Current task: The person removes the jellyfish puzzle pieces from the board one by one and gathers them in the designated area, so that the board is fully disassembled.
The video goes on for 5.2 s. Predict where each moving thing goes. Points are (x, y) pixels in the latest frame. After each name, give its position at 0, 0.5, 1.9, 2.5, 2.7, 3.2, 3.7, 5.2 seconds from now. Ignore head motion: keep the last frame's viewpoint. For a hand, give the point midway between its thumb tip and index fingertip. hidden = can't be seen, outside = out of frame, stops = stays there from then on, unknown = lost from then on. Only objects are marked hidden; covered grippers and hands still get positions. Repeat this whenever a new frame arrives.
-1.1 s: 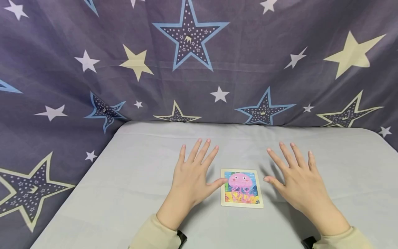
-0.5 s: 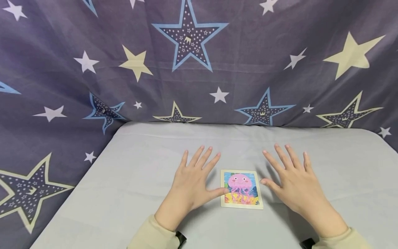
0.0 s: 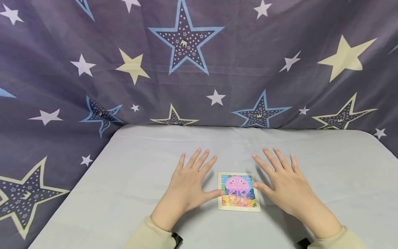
left hand: (216, 173) (220, 173) (218, 184) unknown
right hand: (248, 168) (236, 169) (222, 180) (223, 182) (223, 182) (223, 182) (223, 182) (224, 178)

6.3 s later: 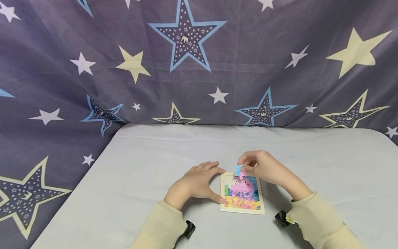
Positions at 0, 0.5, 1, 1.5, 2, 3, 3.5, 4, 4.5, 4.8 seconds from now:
blue and pink corner puzzle piece: (240, 171) (256, 161) (268, 156) (273, 158) stops
right hand: (236, 168) (251, 156) (264, 151) (271, 154) (271, 153) (243, 162) (234, 173) (231, 180) stops

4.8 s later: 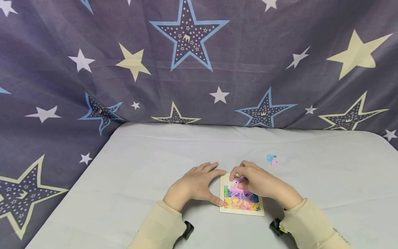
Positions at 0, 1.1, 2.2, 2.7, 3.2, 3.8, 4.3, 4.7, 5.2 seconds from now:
pink jellyfish face puzzle piece: (239, 182) (238, 181) (242, 179) (252, 173) (266, 165) (280, 160) (286, 160) stops
right hand: (232, 183) (233, 180) (238, 177) (249, 171) (262, 162) (277, 156) (282, 156) stops

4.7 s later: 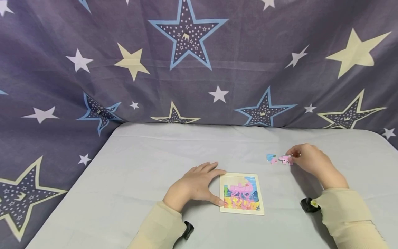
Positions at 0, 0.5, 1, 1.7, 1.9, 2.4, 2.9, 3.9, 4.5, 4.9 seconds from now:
right hand: (284, 158) (283, 155) (271, 151) (253, 167) (248, 174) (242, 182) (242, 186) (243, 186) (243, 182) (244, 179)

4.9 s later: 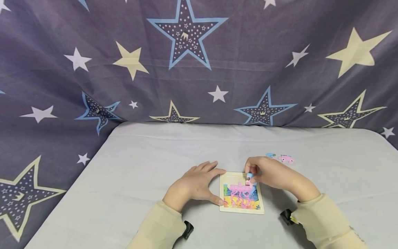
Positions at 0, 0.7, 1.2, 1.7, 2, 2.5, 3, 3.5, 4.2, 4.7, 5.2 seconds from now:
blue and pink corner puzzle piece: (250, 178) (265, 168) (290, 158) (303, 156) (304, 156) (303, 158) stops
right hand: (245, 177) (259, 166) (281, 154) (293, 150) (296, 151) (296, 154) (296, 155) (296, 155) (273, 154) (250, 161) (233, 173)

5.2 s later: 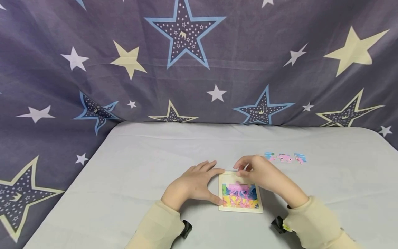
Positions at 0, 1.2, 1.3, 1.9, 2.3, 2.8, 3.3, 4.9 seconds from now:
green, blue and pink edge puzzle piece: (228, 190) (228, 190) (228, 189) (227, 189) (228, 189) (228, 187) (240, 179) (272, 166)
right hand: (231, 172) (227, 188) (226, 188) (226, 187) (226, 186) (228, 184) (238, 177) (269, 164)

